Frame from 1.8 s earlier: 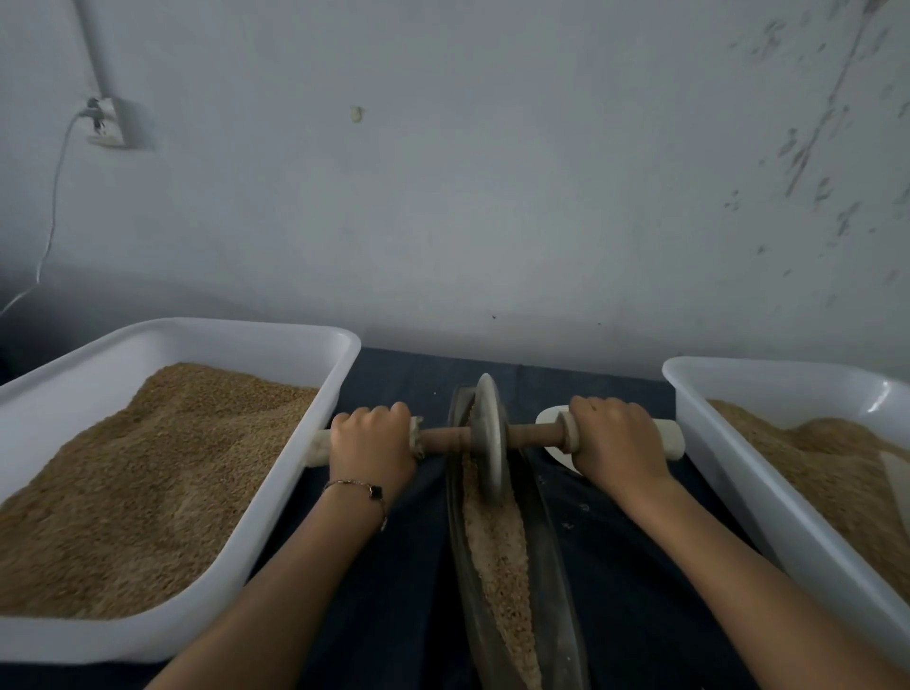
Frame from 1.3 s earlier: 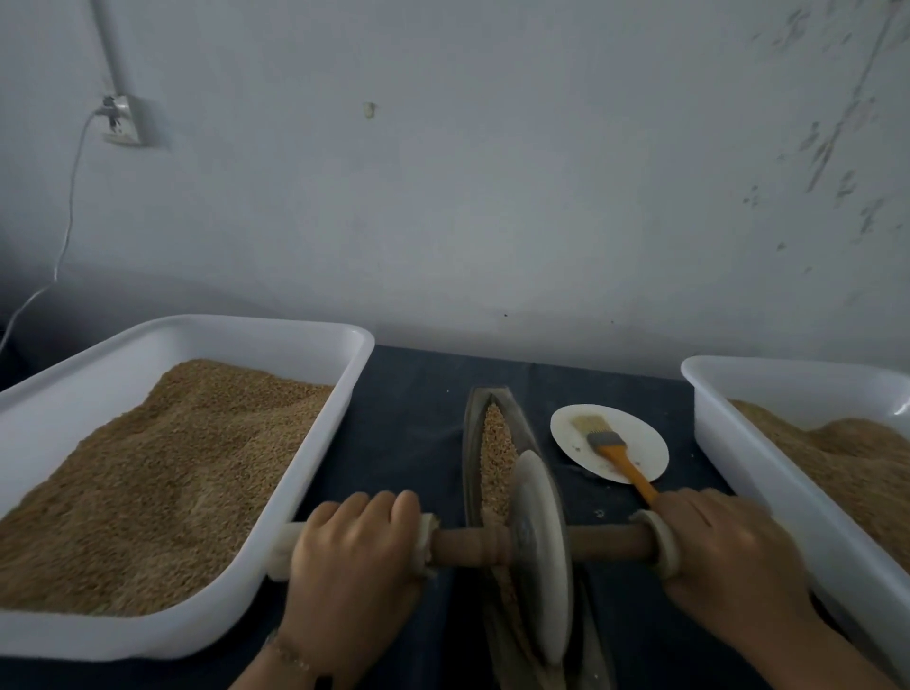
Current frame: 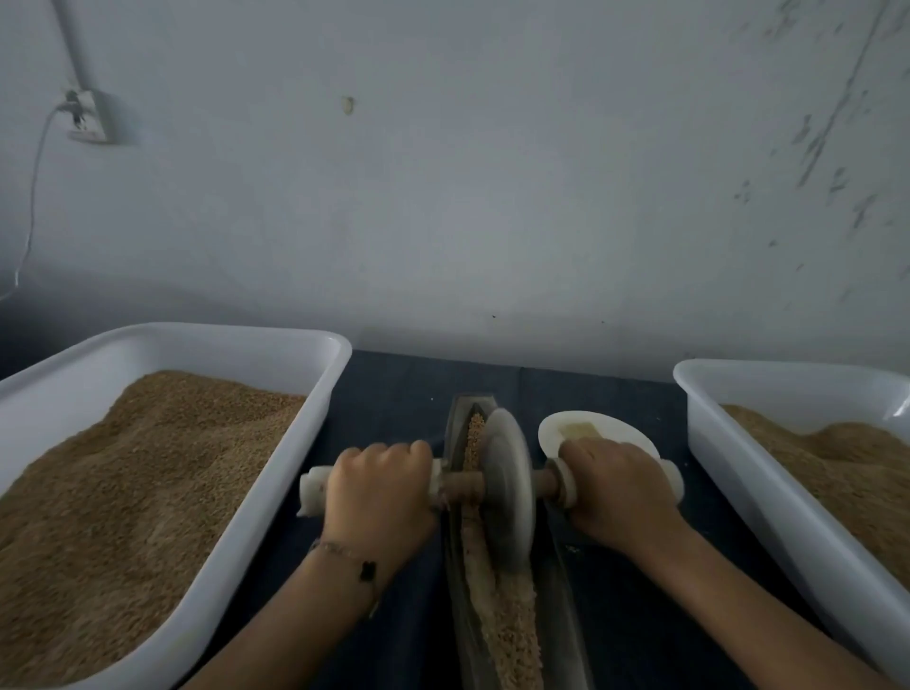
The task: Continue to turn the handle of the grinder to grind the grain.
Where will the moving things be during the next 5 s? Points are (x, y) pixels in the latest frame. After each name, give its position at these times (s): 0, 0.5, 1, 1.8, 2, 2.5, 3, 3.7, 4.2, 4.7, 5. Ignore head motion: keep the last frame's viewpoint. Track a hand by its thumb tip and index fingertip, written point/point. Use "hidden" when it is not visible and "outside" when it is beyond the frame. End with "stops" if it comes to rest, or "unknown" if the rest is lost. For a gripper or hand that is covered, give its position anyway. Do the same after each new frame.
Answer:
metal grinding wheel with wooden axle handles: (506, 485) (498, 484) (516, 558) (523, 586) (518, 585) (486, 449) (538, 607) (497, 502) (516, 554) (495, 470) (522, 583)
left hand: (442, 484)/(428, 479) (438, 475)/(424, 471) (402, 621)/(399, 580) (397, 652)/(387, 611) (390, 622)/(378, 608) (406, 443)/(397, 441) (378, 642)/(377, 624) (416, 493)/(400, 487) (387, 617)/(386, 587) (414, 457)/(404, 454) (377, 636)/(377, 614)
right hand: (571, 508)/(576, 485) (578, 501)/(577, 481) (620, 597)/(609, 559) (645, 623)/(627, 579) (638, 601)/(628, 569) (563, 441)/(563, 427) (657, 627)/(646, 596) (599, 513)/(597, 497) (616, 565)/(615, 542) (579, 476)/(582, 463) (631, 564)/(634, 556)

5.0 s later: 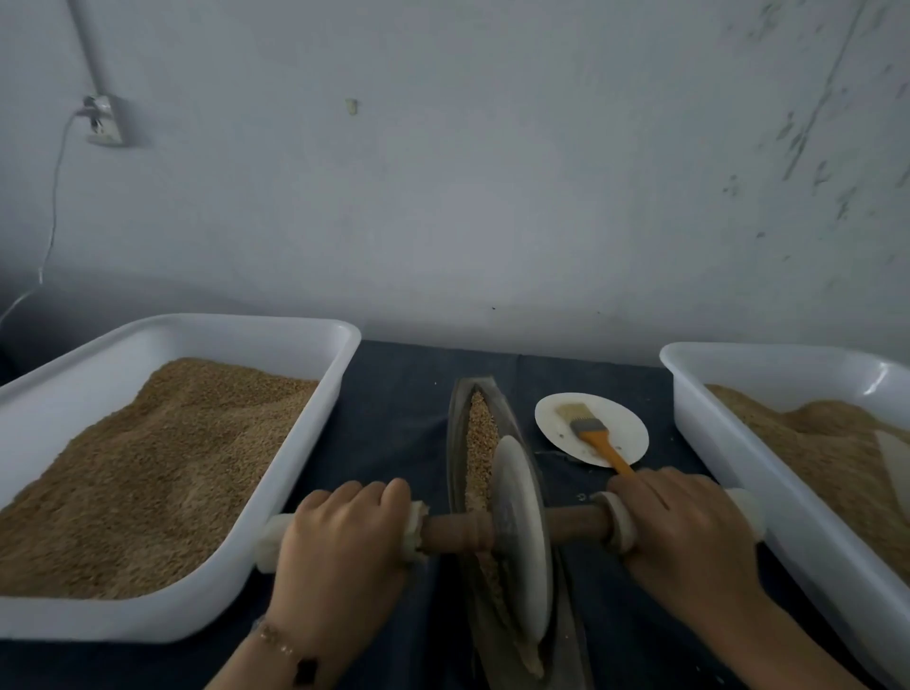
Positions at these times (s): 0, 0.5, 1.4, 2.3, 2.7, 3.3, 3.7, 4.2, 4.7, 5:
metal grinding wheel with wooden axle handles: (519, 532) (491, 443) (524, 535) (521, 510) (517, 499) (496, 433) (532, 543) (489, 410) (532, 544) (514, 514)
left hand: (393, 577)/(393, 554) (422, 441)/(410, 440) (396, 571)/(396, 545) (396, 531)/(400, 507) (400, 544)/(399, 511) (429, 419)/(415, 420) (403, 591)/(409, 549) (426, 401)/(414, 402) (421, 577)/(409, 545) (420, 527)/(409, 512)
right hand: (616, 518)/(618, 509) (564, 437)/(567, 427) (641, 562)/(626, 531) (636, 547)/(628, 522) (614, 505)/(605, 488) (550, 447)/(553, 434) (611, 571)/(597, 530) (553, 417)/(549, 404) (626, 576)/(607, 536) (609, 538)/(589, 503)

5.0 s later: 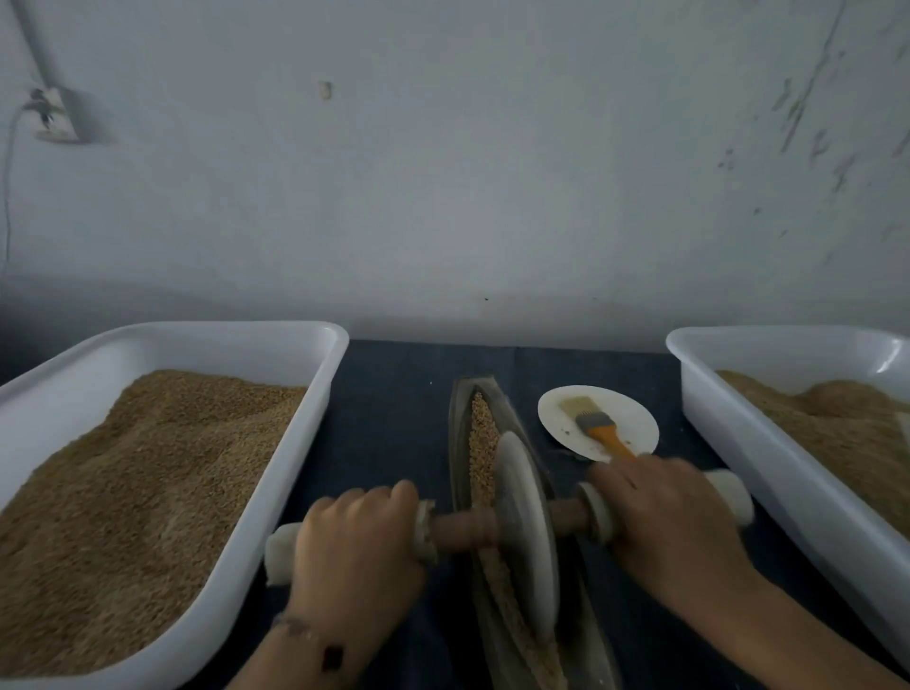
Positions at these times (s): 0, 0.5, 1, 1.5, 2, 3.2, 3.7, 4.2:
metal grinding wheel with wooden axle handles: (525, 526) (489, 433) (529, 551) (494, 424) (536, 560) (516, 493) (498, 435) (538, 544)
left hand: (423, 546)/(410, 533) (415, 431)/(404, 432) (408, 624)/(401, 587) (418, 424)/(405, 423) (394, 637)/(385, 601) (417, 499)/(401, 495) (417, 429)/(402, 436) (386, 595)/(385, 567)
right hand: (626, 544)/(604, 510) (569, 438)/(562, 420) (655, 581)/(626, 534) (568, 416)/(561, 407) (670, 592)/(626, 532) (601, 493)/(597, 480) (579, 427)/(577, 423) (665, 580)/(644, 543)

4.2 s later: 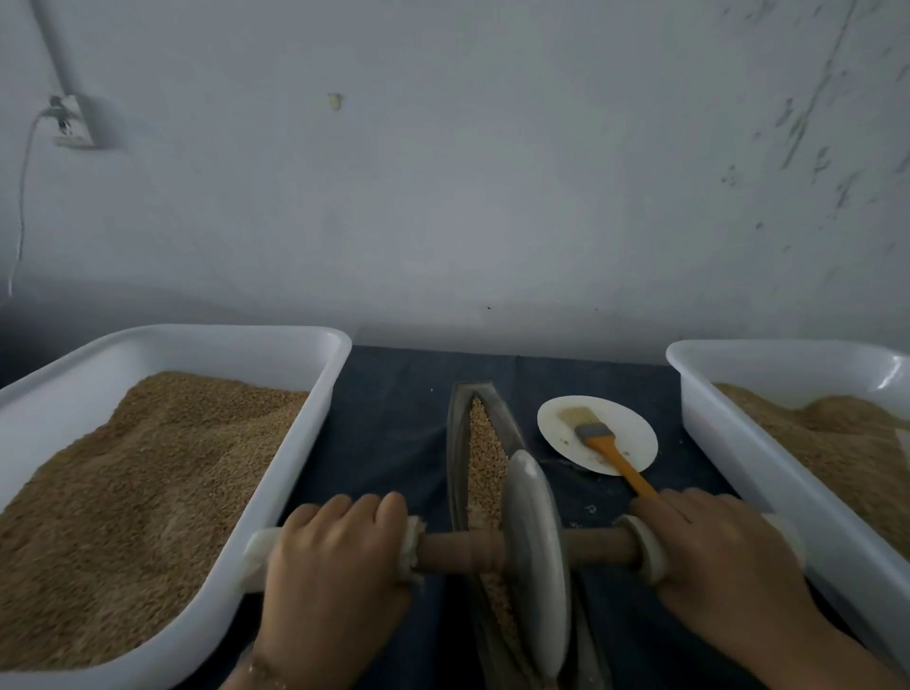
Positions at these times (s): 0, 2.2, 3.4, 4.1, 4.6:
metal grinding wheel with wooden axle handles: (535, 553) (523, 541) (510, 504) (529, 562) (499, 443)
left hand: (381, 601)/(381, 572) (398, 569)/(378, 580) (414, 507)/(406, 499) (391, 626)/(381, 594) (408, 438)/(399, 441)
right hand: (662, 594)/(641, 555) (627, 551)/(622, 518) (626, 508)/(618, 483) (668, 582)/(652, 539) (592, 438)/(587, 425)

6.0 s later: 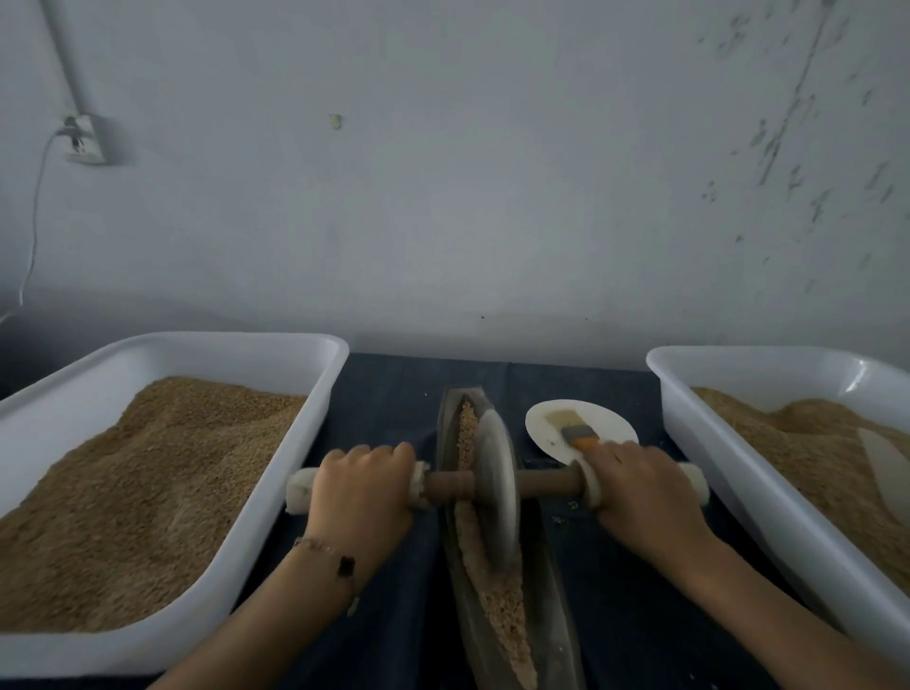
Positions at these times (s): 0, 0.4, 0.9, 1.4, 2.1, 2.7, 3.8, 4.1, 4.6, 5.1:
metal grinding wheel with wooden axle handles: (496, 485) (516, 547) (479, 445) (524, 563) (489, 471) (497, 496) (494, 493) (480, 424) (514, 557) (473, 425)
left hand: (421, 476)/(414, 470) (391, 620)/(390, 568) (420, 442)/(407, 447) (419, 620)/(397, 559) (428, 464)/(416, 463) (422, 482)/(418, 477) (422, 490)/(407, 489) (419, 426)/(407, 435) (394, 632)/(395, 587) (414, 429)/(406, 436)
right hand: (591, 498)/(582, 472) (651, 617)/(625, 561) (519, 440)/(521, 431) (611, 634)/(582, 567) (554, 503)/(542, 470) (552, 485)/(547, 483) (552, 484)/(554, 482) (526, 418)/(530, 410) (620, 608)/(598, 560) (534, 415)/(529, 406)

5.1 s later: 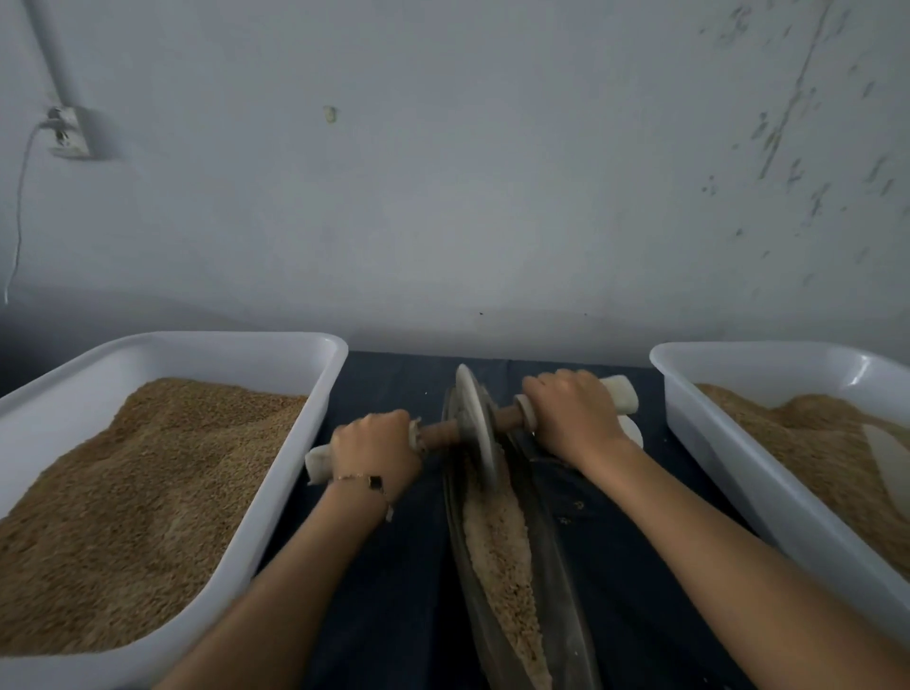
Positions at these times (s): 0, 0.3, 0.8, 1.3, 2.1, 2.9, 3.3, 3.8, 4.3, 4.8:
metal grinding wheel with wooden axle handles: (476, 425) (495, 457) (522, 538) (488, 430) (497, 479) (539, 564) (486, 447) (527, 537) (503, 465) (500, 508)
left hand: (417, 430)/(408, 437) (431, 451)/(417, 451) (402, 613)/(409, 572) (412, 426)/(407, 425) (424, 476)/(415, 477) (406, 590)/(403, 592) (420, 446)/(413, 445) (430, 579)/(422, 541) (431, 458)/(427, 452) (421, 578)/(411, 531)
right hand: (538, 414)/(533, 405) (551, 445)/(551, 444) (583, 525)/(582, 519) (542, 421)/(543, 416) (555, 463)/(558, 460) (654, 620)/(630, 570) (563, 445)/(560, 436) (594, 527)/(600, 525) (563, 455)/(562, 452) (606, 535)/(589, 494)

